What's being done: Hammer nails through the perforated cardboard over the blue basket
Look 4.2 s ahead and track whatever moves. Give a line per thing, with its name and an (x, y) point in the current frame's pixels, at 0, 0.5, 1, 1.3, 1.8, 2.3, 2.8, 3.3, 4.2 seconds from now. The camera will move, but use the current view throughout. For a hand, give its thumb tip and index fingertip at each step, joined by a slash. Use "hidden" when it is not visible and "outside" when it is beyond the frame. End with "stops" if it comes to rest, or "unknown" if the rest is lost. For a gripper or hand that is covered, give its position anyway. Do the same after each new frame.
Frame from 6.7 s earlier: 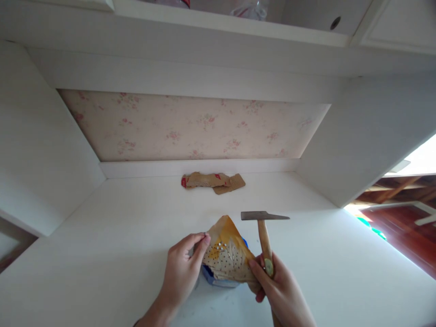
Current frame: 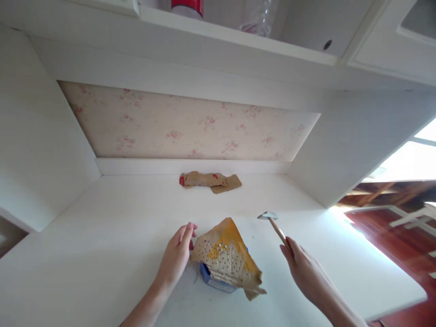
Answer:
wooden-handled hammer: (281, 236) (265, 232) (263, 231) (262, 229) (262, 229) (266, 234) stops
perforated cardboard with orange stain: (228, 256) (228, 256) (228, 256) (228, 256) (228, 256) (226, 250) (207, 195) (210, 211) (215, 217)
left hand: (191, 224)/(197, 228) (195, 227)/(202, 236) (200, 229)/(205, 241) (208, 236)/(209, 242) (210, 241)/(205, 249) (202, 233)/(202, 236) (195, 199)/(194, 194) (201, 204)/(200, 205) (202, 207)/(204, 210)
right hand: (283, 245)/(282, 244) (268, 239)/(266, 240) (267, 239)/(264, 241) (266, 238)/(265, 241) (266, 237)/(264, 239) (264, 236)/(260, 229) (236, 233)/(227, 231) (239, 207)/(231, 205) (232, 204)/(218, 207)

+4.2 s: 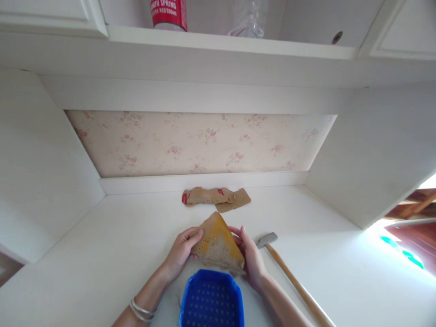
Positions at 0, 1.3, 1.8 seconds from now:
perforated cardboard with orange stain: (219, 244) (226, 242) (226, 251)
left hand: (204, 232)/(207, 235) (207, 236)/(210, 232) (212, 244)/(211, 235)
right hand: (239, 228)/(222, 231) (222, 253)/(221, 243) unknown

